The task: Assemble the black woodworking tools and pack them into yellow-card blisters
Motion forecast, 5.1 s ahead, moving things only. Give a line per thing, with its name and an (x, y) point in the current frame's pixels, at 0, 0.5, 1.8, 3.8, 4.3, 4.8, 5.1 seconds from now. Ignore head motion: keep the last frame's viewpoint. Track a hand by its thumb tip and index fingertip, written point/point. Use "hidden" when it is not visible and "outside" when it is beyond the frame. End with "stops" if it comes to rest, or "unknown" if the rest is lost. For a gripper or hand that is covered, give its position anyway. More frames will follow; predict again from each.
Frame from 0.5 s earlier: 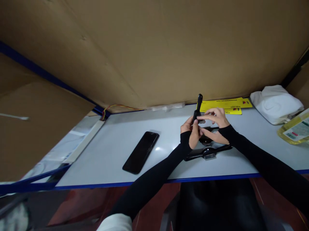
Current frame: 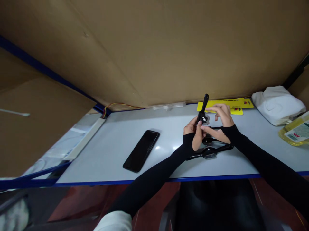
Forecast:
black two-handled spokeshave: (201, 117) (208, 120) (203, 118) (201, 117) (201, 118) (202, 117) (202, 115)
right hand: (204, 127)/(205, 123) (205, 123)/(205, 118) (207, 121)/(206, 120) (205, 123)/(204, 119) (207, 123)/(206, 118) (200, 123)/(203, 117) (201, 121)/(206, 117)

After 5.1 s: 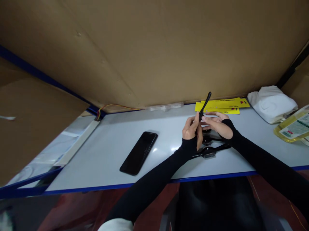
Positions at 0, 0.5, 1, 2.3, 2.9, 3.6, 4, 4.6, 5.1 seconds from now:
black two-handled spokeshave: (201, 115) (200, 117) (199, 117) (178, 121) (178, 124) stops
black two-handled spokeshave: (206, 130) (206, 130) (206, 130) (206, 130) (205, 133) (204, 118) (204, 119) (203, 120) (203, 121)
right hand: (199, 121)/(204, 116) (206, 118)/(203, 120) (204, 122)/(202, 125) (218, 117)/(223, 119) (224, 119)/(223, 115) (204, 117)/(207, 122) (205, 120)/(205, 120) (207, 122)/(205, 124) (207, 126)/(206, 124)

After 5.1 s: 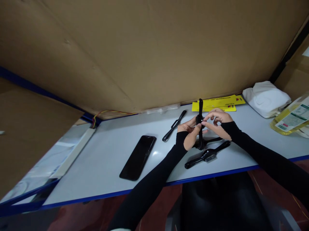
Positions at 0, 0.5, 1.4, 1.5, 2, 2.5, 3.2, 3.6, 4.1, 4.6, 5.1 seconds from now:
right hand: (205, 124)/(203, 123) (206, 122)/(202, 120) (205, 124)/(201, 122) (206, 123)/(203, 126) (208, 124)/(202, 122) (207, 120)/(204, 114) (206, 125)/(203, 124) (208, 122)/(206, 127) (206, 125)/(203, 123) (205, 123)/(201, 121) (205, 125)/(199, 123)

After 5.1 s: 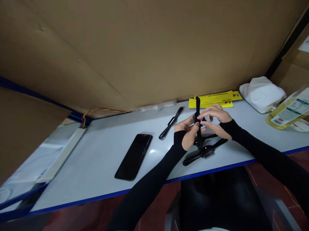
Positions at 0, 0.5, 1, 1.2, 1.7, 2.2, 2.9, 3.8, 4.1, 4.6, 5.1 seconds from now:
black two-handled spokeshave: (197, 119) (198, 119) (197, 119) (197, 119) (197, 119) (198, 120) (195, 119) (174, 115) (171, 118) (173, 118) (169, 121)
black two-handled spokeshave: (199, 141) (199, 141) (199, 141) (199, 141) (199, 141) (199, 141) (199, 141) (199, 141) (199, 141) (199, 141) (202, 114)
left hand: (203, 121)/(201, 115) (204, 121)/(203, 115) (204, 120)/(201, 114) (205, 122)/(202, 116) (204, 121)/(201, 116) (205, 123)/(203, 117) (198, 125)/(196, 113) (172, 115)/(173, 114) (167, 120)/(168, 119) (171, 120)/(171, 119) unknown
right hand: (203, 122)/(197, 119) (202, 119)/(201, 108) (203, 120)/(198, 107) (202, 122)/(197, 116) (202, 121)/(200, 119) (201, 123)/(199, 124) (205, 108)/(205, 113) (209, 113)/(215, 118) (208, 116)/(210, 115) (203, 140)/(197, 139) (198, 121)/(200, 122)

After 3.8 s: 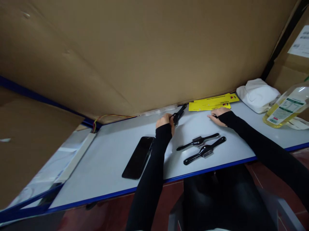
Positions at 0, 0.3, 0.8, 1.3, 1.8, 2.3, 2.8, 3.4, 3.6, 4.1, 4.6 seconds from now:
black two-handled spokeshave: (174, 117) (172, 121) (174, 121) (169, 123) stops
black two-handled spokeshave: (198, 141) (198, 141) (198, 140) (198, 116) (197, 119) (195, 119) (196, 118) (198, 119) (195, 118) (197, 118) (195, 118)
left hand: (172, 118)/(174, 117) (169, 123)/(169, 122) (172, 122)/(172, 122) unknown
right hand: (207, 115)/(214, 119) (206, 117)/(208, 116) (202, 140)/(197, 140) (195, 122)/(198, 123) (199, 123)/(196, 120) (200, 121)/(198, 122) (202, 121)/(198, 120) (202, 120)/(200, 123) (203, 119)/(203, 124) (200, 123)/(198, 124) (198, 124)/(202, 117)

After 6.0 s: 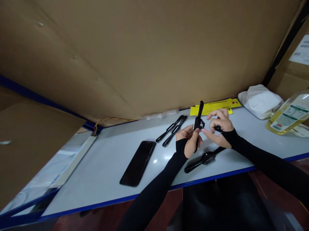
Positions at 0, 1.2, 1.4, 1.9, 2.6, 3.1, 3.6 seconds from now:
black two-handled spokeshave: (198, 124) (204, 127) (203, 127) (201, 126) (200, 125) (200, 125) (212, 127)
left hand: (202, 125)/(202, 130) (207, 129)/(207, 132) (206, 129)/(207, 131) (206, 129)/(207, 134) (205, 127)/(206, 131) (202, 128)/(205, 131) (209, 130)/(209, 125)
right hand: (201, 132)/(204, 127) (201, 132)/(201, 121) (201, 133)/(204, 132) (204, 127)/(201, 128) (203, 129)/(201, 128) (206, 117)/(208, 117) (209, 109)/(207, 121)

